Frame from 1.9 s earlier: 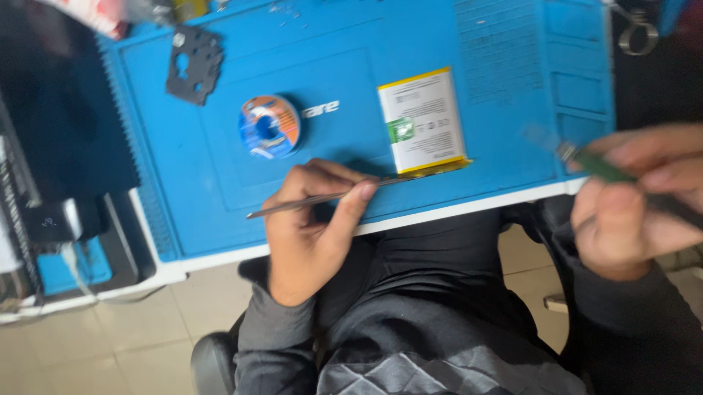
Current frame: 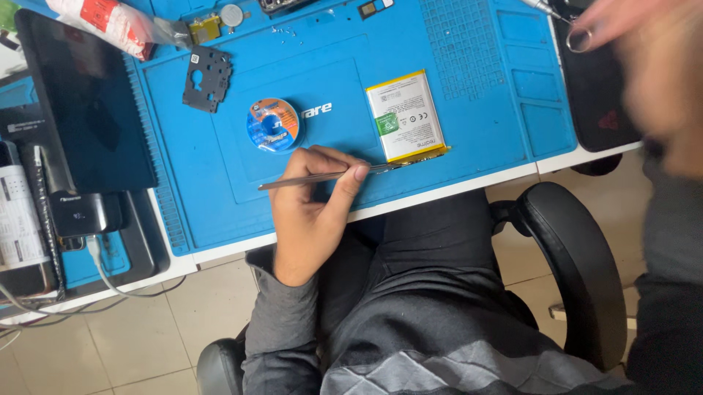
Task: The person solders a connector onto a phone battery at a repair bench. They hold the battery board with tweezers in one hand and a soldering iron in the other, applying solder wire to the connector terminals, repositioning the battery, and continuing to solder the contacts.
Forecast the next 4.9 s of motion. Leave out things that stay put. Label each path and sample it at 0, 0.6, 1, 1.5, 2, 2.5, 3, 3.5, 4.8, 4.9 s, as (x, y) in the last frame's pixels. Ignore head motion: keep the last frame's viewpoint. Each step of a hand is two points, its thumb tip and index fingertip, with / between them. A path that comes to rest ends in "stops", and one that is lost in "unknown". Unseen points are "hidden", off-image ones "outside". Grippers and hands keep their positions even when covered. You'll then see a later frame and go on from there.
metal tweezers: (327, 177) (204, 162) (215, 167) stops
soldering iron with green grip: hidden (452, 95) (453, 88) (456, 87) (451, 86) (466, 86) (506, 194) (502, 148) (500, 198) (495, 200)
left hand: (363, 168)/(342, 172) (209, 185)/(194, 143) (257, 208)/(261, 169) (343, 229)/(348, 211) (389, 215)/(392, 197) (408, 192)/(407, 176) (410, 183)/(406, 172) (411, 185)/(407, 172) (410, 181)/(407, 166) (410, 178)/(411, 161)
right hand: (536, 74)/(568, 20) (432, 148)/(431, 126) (429, 147)/(431, 120) (435, 147)/(437, 120) (431, 150)/(429, 123) (452, 126)/(449, 114) (504, 221)/(514, 192) (447, 189)/(474, 168) (480, 205)/(512, 193) (475, 204)/(505, 192)

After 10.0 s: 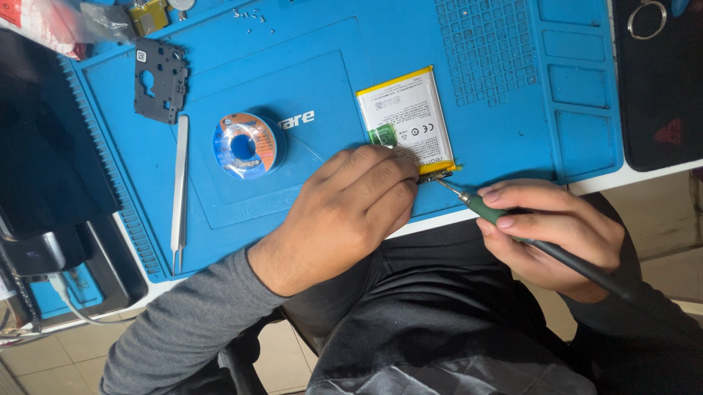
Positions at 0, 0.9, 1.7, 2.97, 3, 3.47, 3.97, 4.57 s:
metal tweezers: (180, 194) (180, 194) (180, 194) (180, 194) (180, 194) (180, 194) (183, 182) (68, 259)
soldering iron with green grip: (502, 219) (503, 219) (498, 221) hidden hidden hidden hidden (473, 106)
left hand: (407, 200)/(404, 191) (407, 199)/(406, 187) (407, 200)/(406, 188) (396, 196)/(395, 184) (395, 195)/(395, 182) (325, 281)/(334, 270) (198, 201)/(157, 171) (149, 289)/(121, 249)

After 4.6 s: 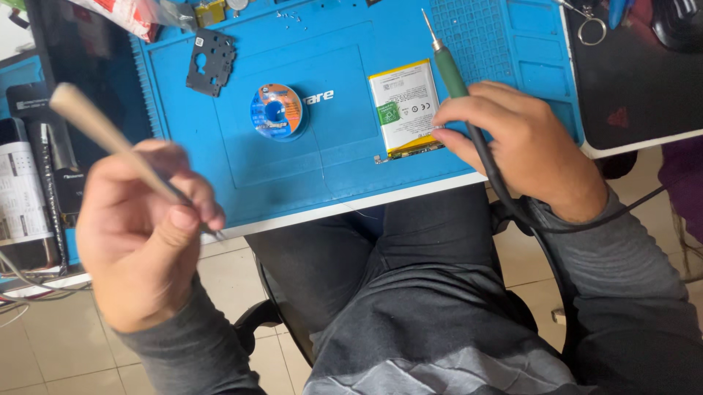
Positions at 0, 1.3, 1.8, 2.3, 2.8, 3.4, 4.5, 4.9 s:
metal tweezers: (137, 162) (351, 98) (351, 117) (352, 134) (356, 137) (356, 138) (359, 141) (359, 143)
soldering iron with green grip: (458, 90) (540, 121) (500, 203) (498, 205) (493, 204) stops
left hand: (193, 198)/(176, 164) (401, 140)/(392, 122) (406, 145)/(397, 132) (408, 153)/(395, 140) (411, 155)/(399, 147) (410, 154)/(401, 146) (411, 154)/(402, 143) (413, 155)/(398, 140)
right hand: (435, 141)/(439, 119) (536, 165)/(541, 130) (483, 218)/(504, 211) (482, 223)/(509, 199) (476, 226)/(497, 199) stops

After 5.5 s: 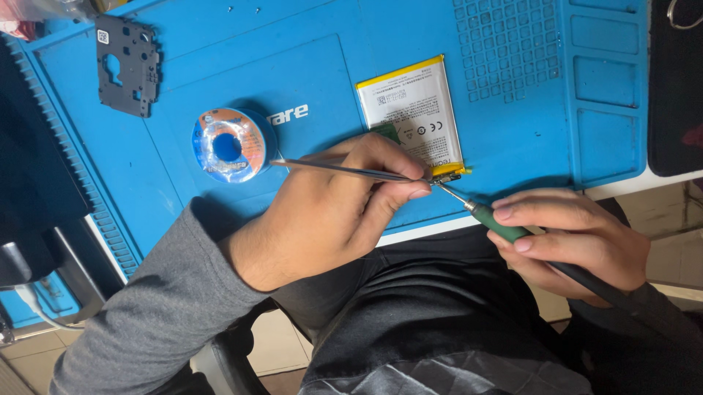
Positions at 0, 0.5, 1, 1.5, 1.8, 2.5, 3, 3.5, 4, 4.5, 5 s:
metal tweezers: (351, 171) (345, 159) (330, 102) (328, 114) (320, 106) (309, 185) (309, 185) (304, 118) (311, 115) (309, 160) (125, 139)
soldering iron with green grip: (513, 232) (548, 229) (621, 155) (636, 102) (648, 93) outside outside (497, 159) (479, 158) stops
white phone battery with yellow edges: (410, 120) (410, 120) (410, 120) (410, 120) (410, 120) (392, 138) (389, 153) (402, 156) stops
blue and orange solder wire spool: (228, 146) (228, 146) (228, 146) (228, 146) (228, 146) (228, 146) (228, 146) (228, 146) (228, 146) (220, 158) (216, 165)
left hand: (424, 193)/(404, 173) (415, 189)/(380, 182) (397, 151)/(385, 132) (291, 170)/(317, 106) (307, 144)/(329, 110) (370, 161)/(409, 100) (373, 194)/(402, 102) (303, 205)/(289, 160) (309, 185)/(287, 163) (265, 215)/(250, 198) (200, 191)/(216, 164)
right hand: (488, 249)/(519, 235) (528, 249)/(556, 230) (553, 204)/(565, 161) (514, 175)/(587, 127) (529, 163)/(602, 117) outside/(693, 81) (653, 152)/(668, 91) (446, 216)/(470, 183) (438, 214)/(454, 179) (432, 216)/(449, 180) (435, 211)/(453, 177)

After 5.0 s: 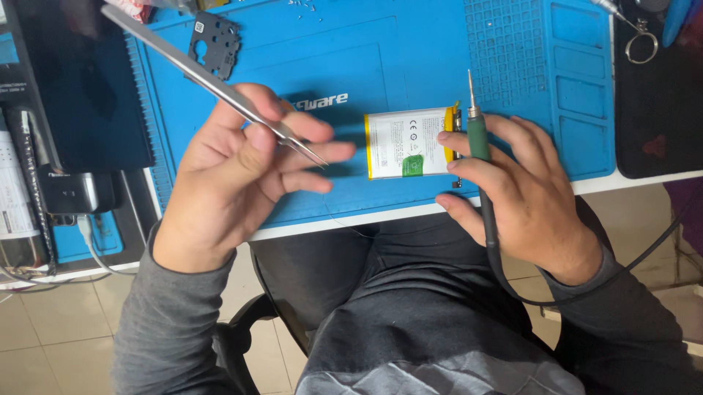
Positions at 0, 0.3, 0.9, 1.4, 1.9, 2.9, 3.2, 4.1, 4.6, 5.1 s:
metal tweezers: (218, 88) (338, 106) (355, 164) (384, 164) (371, 145) (375, 152) stops
soldering iron with green grip: (479, 151) (479, 159) (552, 135) (561, 150) (552, 157) (538, 160) (535, 160) stops
left hand: (263, 133)/(275, 119) (418, 122)/(402, 117) (447, 147)/(432, 136) (445, 152)/(428, 138) (440, 145)/(432, 139) (440, 147)/(433, 146) (442, 146)/(435, 144) stops
right hand: (438, 200)/(455, 163) (437, 194)/(456, 167) (521, 191)/(526, 148) (542, 163)/(567, 143) (548, 165)/(587, 143) (531, 170)/(575, 147) (531, 172)/(575, 146) (530, 172)/(573, 149) stops

